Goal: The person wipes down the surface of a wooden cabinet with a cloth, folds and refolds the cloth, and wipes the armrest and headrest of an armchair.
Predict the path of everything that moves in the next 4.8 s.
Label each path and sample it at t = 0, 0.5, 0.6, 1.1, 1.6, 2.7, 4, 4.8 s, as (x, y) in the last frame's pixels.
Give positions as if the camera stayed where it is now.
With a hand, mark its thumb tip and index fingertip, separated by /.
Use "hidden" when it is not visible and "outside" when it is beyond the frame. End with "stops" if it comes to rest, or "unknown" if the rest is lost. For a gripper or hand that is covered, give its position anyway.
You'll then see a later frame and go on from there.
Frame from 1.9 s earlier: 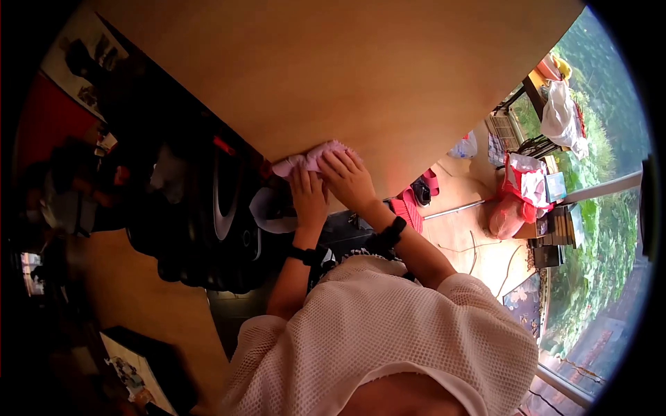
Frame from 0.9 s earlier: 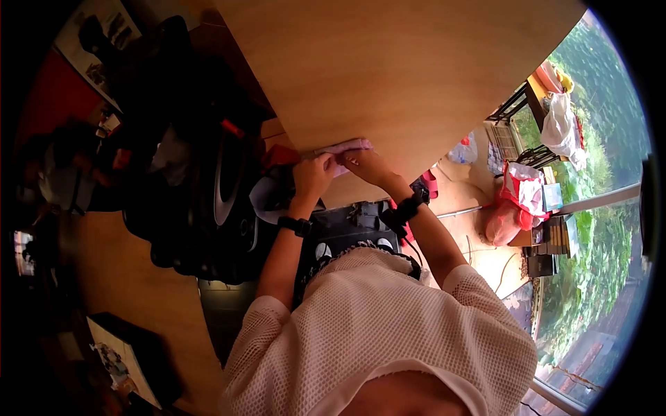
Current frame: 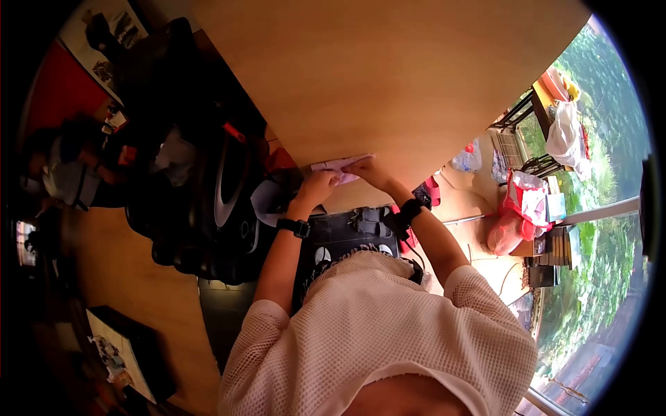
pink cleaning cloth: (341, 167) (368, 162) (365, 169) (412, 138) (447, 146) (456, 143) (293, 140) (300, 116)
left hand: (336, 180)/(339, 177) (359, 167)/(365, 166) (357, 178)/(361, 176) (402, 142)/(407, 144) (436, 148)/(436, 149) (445, 146)/(447, 147) (282, 143)/(278, 148) (296, 155)/(272, 123)
right hand: (349, 172)/(346, 172) (381, 161)/(377, 162) (375, 170)/(373, 170) (428, 133)/(420, 137) (460, 142)/(453, 147) (466, 144)/(466, 154) (310, 141)/(301, 142) (291, 136)/(297, 115)

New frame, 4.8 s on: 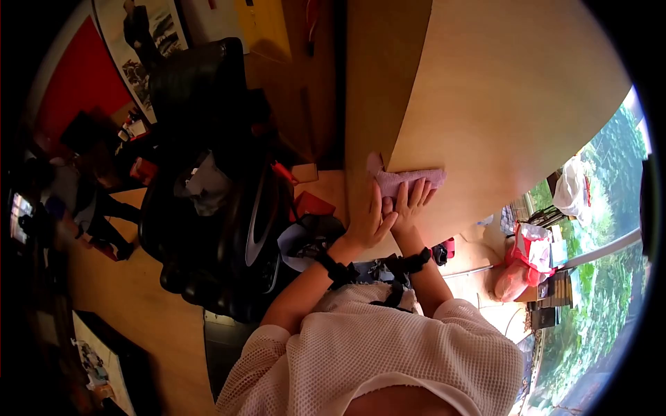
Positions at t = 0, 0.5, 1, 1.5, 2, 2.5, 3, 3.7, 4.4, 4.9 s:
pink cleaning cloth: (402, 181) (419, 146) (459, 28) (438, 110) hidden hidden hidden hidden hidden (602, 109)
left hand: (393, 216)/(377, 183) (401, 184)/(377, 138) (441, 88)/(390, 15) (446, 162)/(407, 123) unknown
right hand: (385, 197)/(400, 179) (382, 170)/(410, 145) (429, 59)/(438, 5) (433, 143)/(441, 105) unknown

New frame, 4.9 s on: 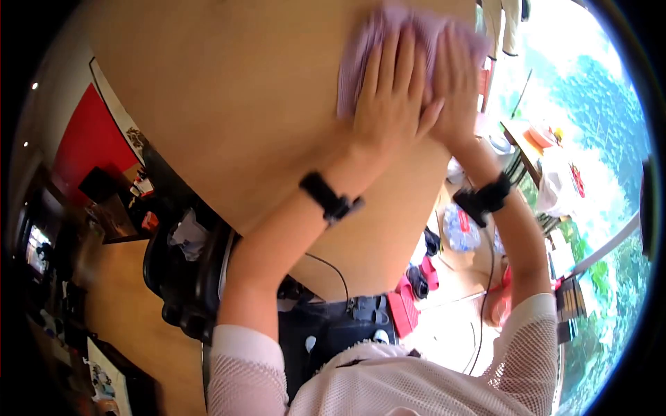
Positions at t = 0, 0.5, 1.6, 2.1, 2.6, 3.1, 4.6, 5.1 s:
pink cleaning cloth: (411, 57) (360, 44) (303, 222) (242, 175) (283, 227) (304, 252) (388, 236) (306, 255)
left hand: (440, 103)/(416, 48) (403, 66)/(376, 10) (305, 242)/(299, 224) (249, 209)/(236, 180) (284, 254)/(274, 231) (306, 270)/(299, 255) (397, 264)/(379, 245) (324, 267)/(307, 260)
right hand: (422, 78)/(438, 37) (373, 52)/(394, 2) (306, 238)/(314, 217) (242, 195)/(247, 170) (282, 241)/(289, 221) (306, 265)/(310, 249) (392, 248)/(382, 236) (305, 271)/(290, 262)

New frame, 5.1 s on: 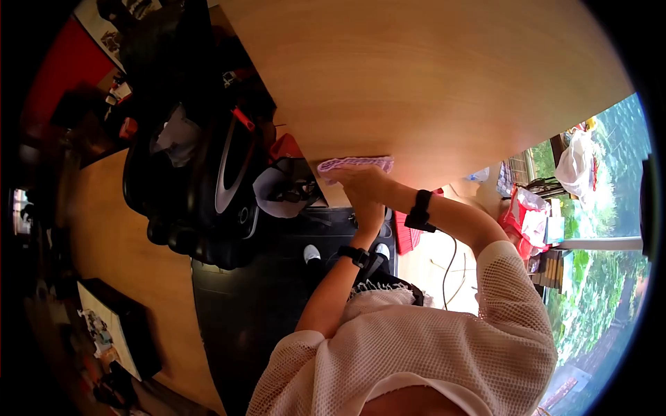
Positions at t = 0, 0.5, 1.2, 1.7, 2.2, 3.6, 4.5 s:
pink cleaning cloth: (356, 165) (424, 167) (503, 115) (392, 168) (371, 128) (269, 145) (259, 168)
left hand: (382, 185)/(358, 173) (437, 202)/(421, 177) (485, 171)/(499, 139) (383, 199)/(386, 174) (348, 164)/(348, 140) (236, 139)/(242, 127) (250, 160)/(255, 138)
right hand: (350, 185)/(331, 172) (426, 181)/(404, 171) (494, 136)/(505, 108) (381, 185)/(382, 163) (349, 142)/(357, 117) (311, 130)/(319, 107) (281, 169)/(271, 145)

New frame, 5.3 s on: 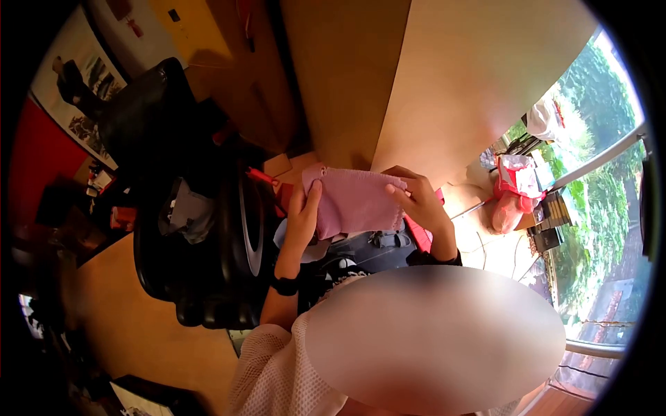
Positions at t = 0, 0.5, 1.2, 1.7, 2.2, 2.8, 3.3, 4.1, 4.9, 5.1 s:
pink cleaning cloth: (354, 201) (381, 146) (396, 81) (385, 126) (426, 21) outside (380, 158) (371, 185) stops
left hand: (317, 182)/(322, 172) (346, 109)/(334, 93) (380, 113)/(360, 68) (377, 143)/(358, 101) (397, 66)/(362, 15) (408, 26)/outside (375, 173)/(357, 135) (352, 173)/(349, 155) (354, 175)/(354, 177) (353, 180)/(353, 175)
right hand: (385, 188)/(383, 183) (423, 137)/(431, 141) (385, 117)/(421, 76) (368, 155)/(394, 126) (402, 59)/(450, 13) outside (368, 178)/(389, 158) (391, 186)/(402, 175) (393, 182)/(390, 187) (391, 185)/(379, 198)

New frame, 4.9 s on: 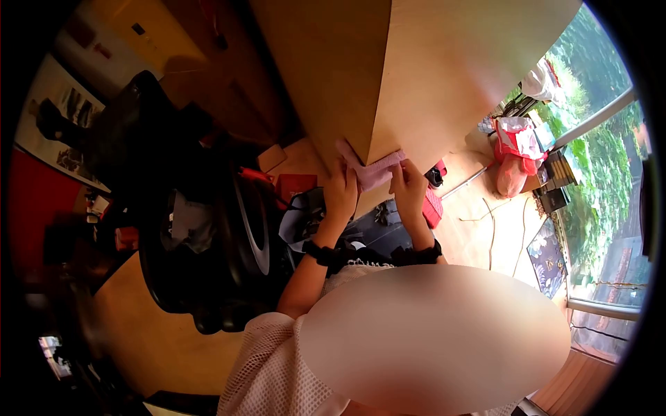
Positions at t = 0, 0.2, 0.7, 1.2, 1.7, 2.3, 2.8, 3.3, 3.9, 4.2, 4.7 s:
pink cleaning cloth: (369, 173) (370, 173) (366, 171) (364, 184) (364, 179) (371, 152) (365, 168) (364, 172) (365, 164) (378, 122) (367, 165)
left hand: (351, 164)/(351, 164) (351, 168)/(350, 163) (344, 159)/(351, 166) (346, 169)/(350, 176) (343, 159)/(347, 167) (342, 137)/(353, 144) (344, 143)/(352, 146) (343, 155)/(348, 159) (351, 156)/(346, 151) (354, 120)/(353, 116) (349, 162)/(346, 155)
right hand: (394, 165)/(391, 170) (393, 169)/(381, 185) (395, 158)/(376, 180) (386, 170)/(374, 187) (383, 169)/(375, 186) (411, 132)/(392, 162) (391, 151)/(373, 181) (385, 160)/(372, 186) (384, 161)/(369, 188) (416, 116)/(387, 149) (398, 153)/(379, 174)

